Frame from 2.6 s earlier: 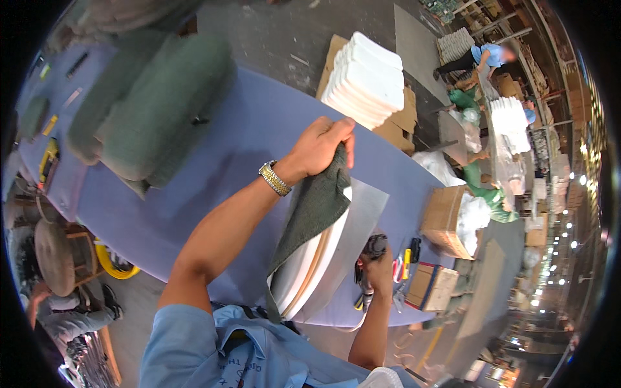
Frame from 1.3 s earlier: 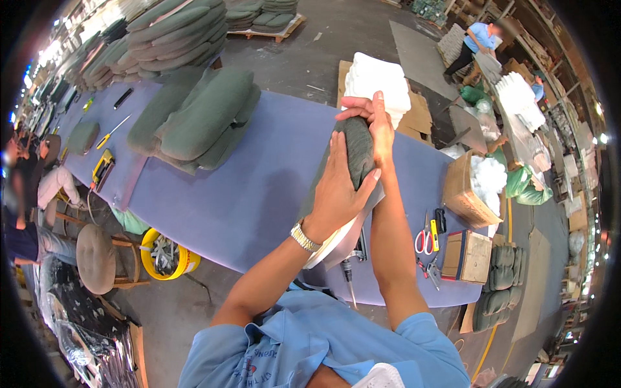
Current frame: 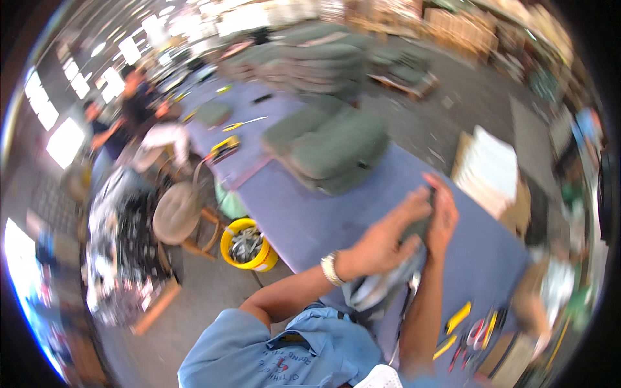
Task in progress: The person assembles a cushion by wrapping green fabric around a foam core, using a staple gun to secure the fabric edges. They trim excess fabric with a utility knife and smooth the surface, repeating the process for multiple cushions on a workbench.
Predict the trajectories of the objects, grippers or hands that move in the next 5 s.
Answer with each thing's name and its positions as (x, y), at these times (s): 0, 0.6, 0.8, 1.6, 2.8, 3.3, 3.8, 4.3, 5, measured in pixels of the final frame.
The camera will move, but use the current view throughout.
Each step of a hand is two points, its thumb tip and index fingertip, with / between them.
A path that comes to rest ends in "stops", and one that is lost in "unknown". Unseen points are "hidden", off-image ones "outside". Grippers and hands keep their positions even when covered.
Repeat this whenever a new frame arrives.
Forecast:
green fabric-covered foam cushion: (393, 267) (373, 260) (358, 254) (346, 278) (361, 279) (366, 272) (373, 266) (375, 259) (366, 247)
yellow utility knife: (458, 317) (458, 317) (458, 317) (458, 317) (458, 317) (458, 317) (458, 317) (467, 323) (332, 178)
left hand: (411, 242)/(425, 206) (357, 254)/(360, 257) (318, 240)/(324, 247) (270, 265)/(279, 267) (358, 221)/(343, 200) (357, 208)/(361, 205) (366, 217)/(372, 205) (373, 220)/(374, 217) (342, 205)/(350, 205)
right hand: (442, 193)/(429, 180) (405, 248)/(393, 245) (397, 260)/(391, 259) (417, 257)/(409, 260) (372, 328)/(376, 325) (384, 317)/(369, 330) (440, 317)/(448, 312) (470, 318)/(483, 317) (374, 223)/(376, 203)

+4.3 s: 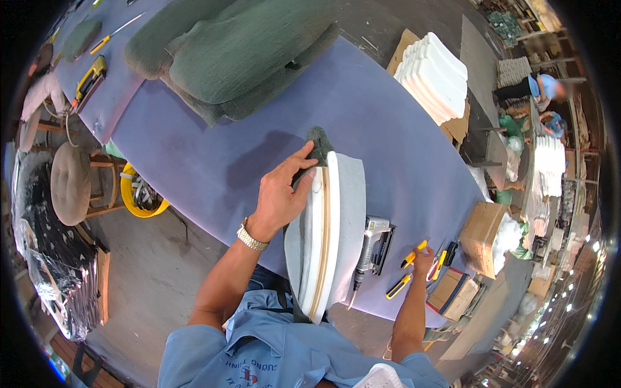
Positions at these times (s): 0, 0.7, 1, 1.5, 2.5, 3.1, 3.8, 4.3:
green fabric-covered foam cushion: (322, 231) (313, 230) (312, 241) (311, 229) (302, 228) (301, 229) (315, 234) (313, 226)
yellow utility knife: (414, 254) (247, 180) (297, 197) (284, 164) (288, 187) (284, 202) (299, 198) (347, 198)
left hand: (312, 171)/(312, 163) (265, 180)/(278, 171) (309, 197)/(318, 199) (299, 162)/(292, 161) (294, 170)/(284, 150) (297, 169)/(287, 151) (310, 181)/(293, 154) (327, 195)/(322, 159)
right hand: (416, 245)/(427, 244) (319, 185)/(323, 154) (318, 168)/(315, 141) (316, 150)/(323, 148) (306, 151)/(313, 150) (307, 151)/(312, 148) (324, 147)/(329, 147) (339, 198)/(345, 178)

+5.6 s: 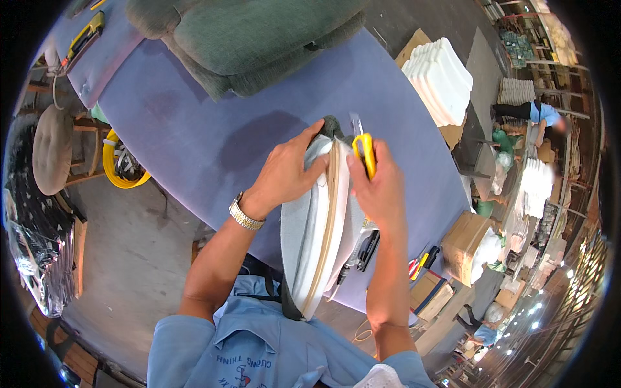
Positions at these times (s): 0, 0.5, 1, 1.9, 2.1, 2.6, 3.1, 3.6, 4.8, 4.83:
yellow utility knife: (365, 155) (353, 129) (360, 132) (352, 173) (349, 173) (349, 174) (350, 174) (347, 174) (348, 184) (348, 184)
left hand: (327, 158)/(319, 123) (325, 144)/(323, 123) (330, 141)/(332, 122) (304, 151)/(319, 137) (302, 149)/(316, 136) (305, 149)/(314, 134) (302, 150)/(315, 135) (302, 148)/(313, 134) (310, 140)/(309, 133) (311, 141)/(310, 132)
right hand: (352, 154)/(361, 151) (339, 125)/(341, 122) (347, 127)/(342, 115) (339, 169)/(348, 163) (335, 170)/(345, 164) (333, 172)/(344, 166) (335, 172)/(341, 164) (333, 174)/(338, 163) (334, 177)/(338, 172) (333, 177)/(338, 172)

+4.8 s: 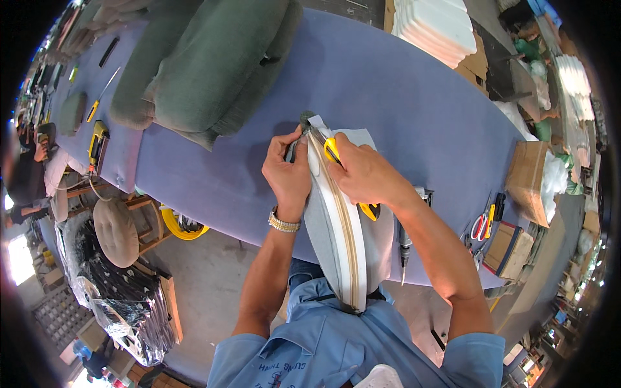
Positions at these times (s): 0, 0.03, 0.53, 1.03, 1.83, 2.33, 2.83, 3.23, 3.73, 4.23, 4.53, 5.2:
green fabric-covered foam cushion: (340, 219) (341, 218) (339, 214) (342, 209) (365, 205) (374, 203) (380, 194) (378, 199) (372, 196) (373, 194) (371, 194) (390, 203)
yellow utility knife: (343, 167) (344, 167) (346, 164) (429, 171) (445, 172) (454, 173) stops
left hand: (303, 139)/(299, 133) (304, 140)/(300, 133) (299, 129)/(296, 120) (306, 125)/(299, 110) (351, 171)/(316, 144) (356, 160)/(321, 122) (367, 119)/(352, 100) (364, 111)/(354, 105) (354, 105)/(344, 101) (358, 107)/(345, 104) (354, 109)/(337, 105) (368, 135)/(351, 73)
right hand: (334, 164)/(342, 156) (334, 164)/(343, 156) (329, 155)/(337, 151) (419, 166)/(427, 157) (337, 109)/(322, 106) (356, 100)/(350, 97) (369, 98)/(361, 96) (365, 95)/(360, 92) (355, 97)/(352, 90) (370, 93)/(354, 87) (369, 90)/(352, 87) (405, 95)/(396, 58)

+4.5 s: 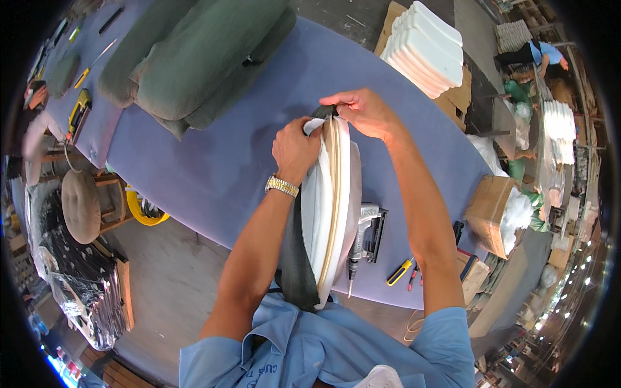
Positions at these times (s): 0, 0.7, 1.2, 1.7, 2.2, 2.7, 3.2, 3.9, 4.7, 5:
green fabric-covered foam cushion: (325, 209) (334, 218) (332, 267) (320, 296) (228, 232) (261, 184) (275, 173) (301, 148) (304, 139) (327, 147)
left hand: (322, 125)/(308, 120) (322, 153)/(315, 94) (296, 238)/(309, 195) (236, 318)/(273, 251) (120, 197)/(153, 199) (149, 193)/(167, 195) (192, 195)/(215, 191) (257, 229)/(245, 228) (252, 242)/(253, 240) (227, 245)/(225, 242)
right hand: (340, 110)/(325, 104) (360, 121)/(360, 86) (374, 202)/(368, 207) (369, 239)/(352, 246) (316, 223)/(318, 221) (367, 185)/(375, 182) (375, 138)/(384, 130) (389, 147)/(395, 143) (396, 141)/(401, 141) (402, 144)/(406, 136)

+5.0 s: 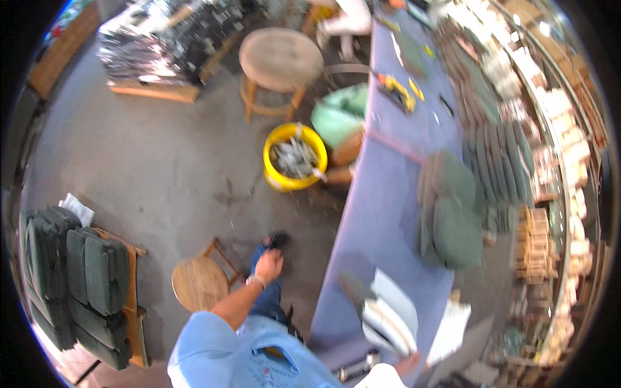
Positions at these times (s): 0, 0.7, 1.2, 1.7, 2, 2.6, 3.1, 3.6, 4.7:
green fabric-covered foam cushion: (383, 315) (389, 324) (391, 327) (396, 330) (391, 331) (405, 317) (406, 314) (402, 313) (403, 318)
silver pneumatic staple gun: (357, 369) (357, 369) (357, 369) (357, 369) (357, 369) (357, 369) (357, 369) (355, 368) (352, 346)
left hand: (282, 262)/(280, 257) (352, 325)/(370, 300) (345, 338)/(359, 313) (339, 325)/(356, 313) (337, 314)/(356, 306) (354, 299)/(370, 287) (370, 302)/(372, 285) (369, 302)/(380, 285) (357, 310)/(382, 292)
right hand: (413, 355)/(414, 354) (433, 336)/(431, 335) (365, 326)/(365, 339) (364, 329)/(357, 334) (355, 322)/(347, 329) (377, 302)/(366, 310) (373, 305)/(365, 313) (371, 363)/(374, 365) (359, 342)/(367, 339)

